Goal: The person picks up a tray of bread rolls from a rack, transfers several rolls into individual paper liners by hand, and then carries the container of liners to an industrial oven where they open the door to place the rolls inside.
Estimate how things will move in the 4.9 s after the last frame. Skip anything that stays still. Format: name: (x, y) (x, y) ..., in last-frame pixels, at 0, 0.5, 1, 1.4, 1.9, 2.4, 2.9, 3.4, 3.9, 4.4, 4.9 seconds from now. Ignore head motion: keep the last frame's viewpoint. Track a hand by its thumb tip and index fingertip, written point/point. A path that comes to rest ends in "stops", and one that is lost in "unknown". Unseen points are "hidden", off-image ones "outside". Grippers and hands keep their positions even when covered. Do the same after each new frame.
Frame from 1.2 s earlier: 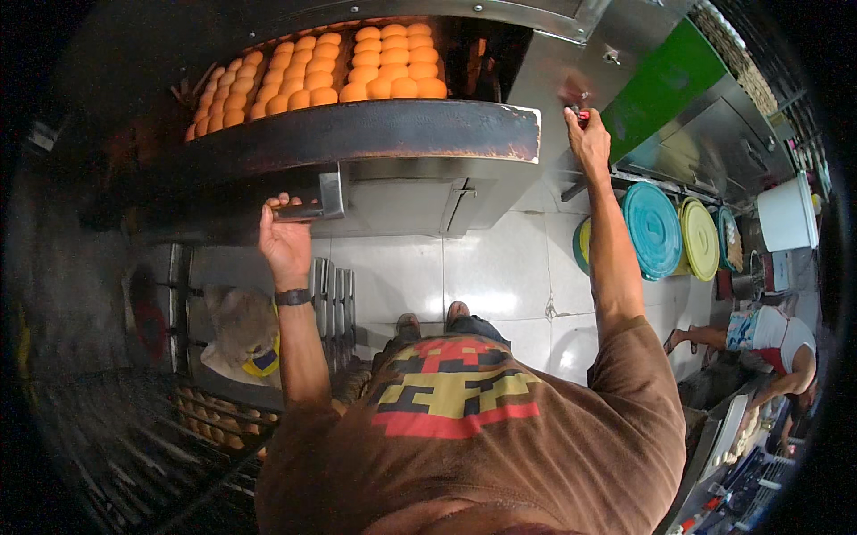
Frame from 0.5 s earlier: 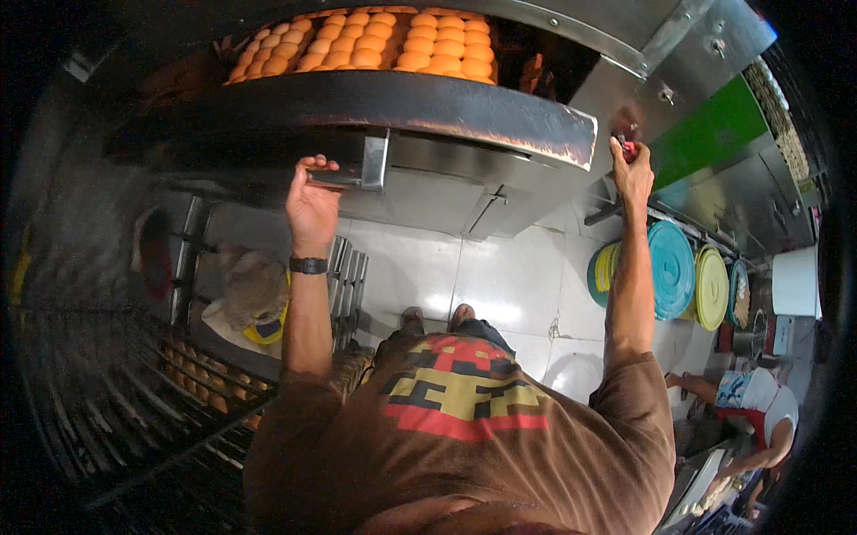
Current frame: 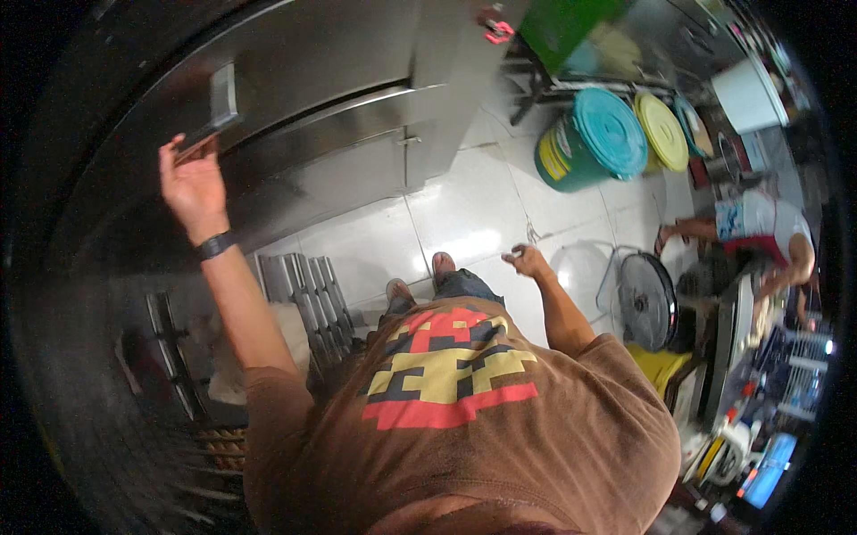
metal oven door with handle: (225, 107) (212, 88) (212, 88) hidden hidden hidden hidden hidden hidden hidden hidden
left hand: (161, 154)/(172, 141) (391, 203)/(386, 199) (472, 226)/(467, 222) (554, 228)/(547, 226) (638, 278)/(636, 273) (630, 322)/(626, 315) (636, 391)/(635, 385) (645, 435)/(644, 432) (637, 500)/(636, 496) (646, 502)/(645, 499) (650, 498)/(649, 495)
right hand: (500, 256)/(514, 249) (525, 315)/(529, 319) (598, 295)/(596, 298) (547, 372)/(537, 379) (537, 376)/(531, 374) (556, 422)/(556, 421) (557, 450)/(555, 449) (556, 465)/(550, 463) (591, 532)/(588, 530) (592, 511)/(590, 510) (603, 534)/(597, 534)

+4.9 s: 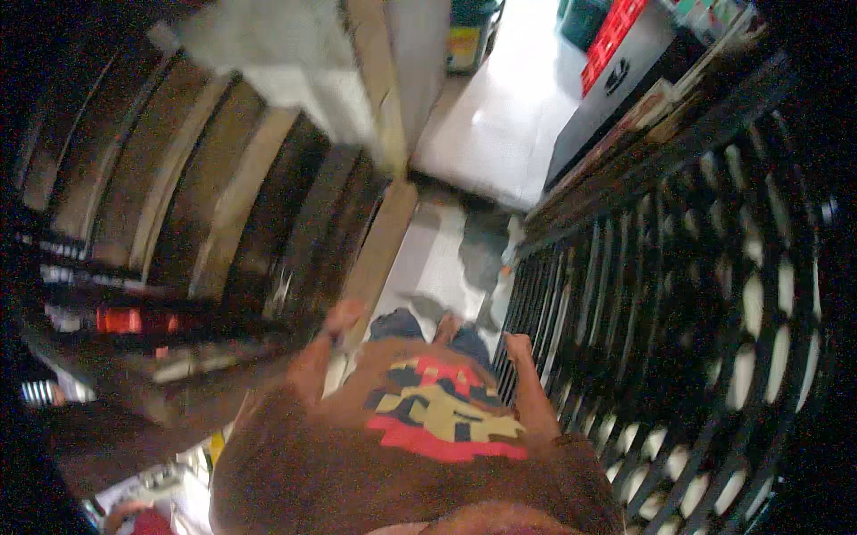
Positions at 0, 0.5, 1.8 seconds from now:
left hand: (363, 312)/(359, 313) (389, 224)/(385, 229) (494, 33)/(489, 36)
right hand: (502, 332)/(506, 340) (518, 234)/(522, 237) (554, 62)/(550, 57)

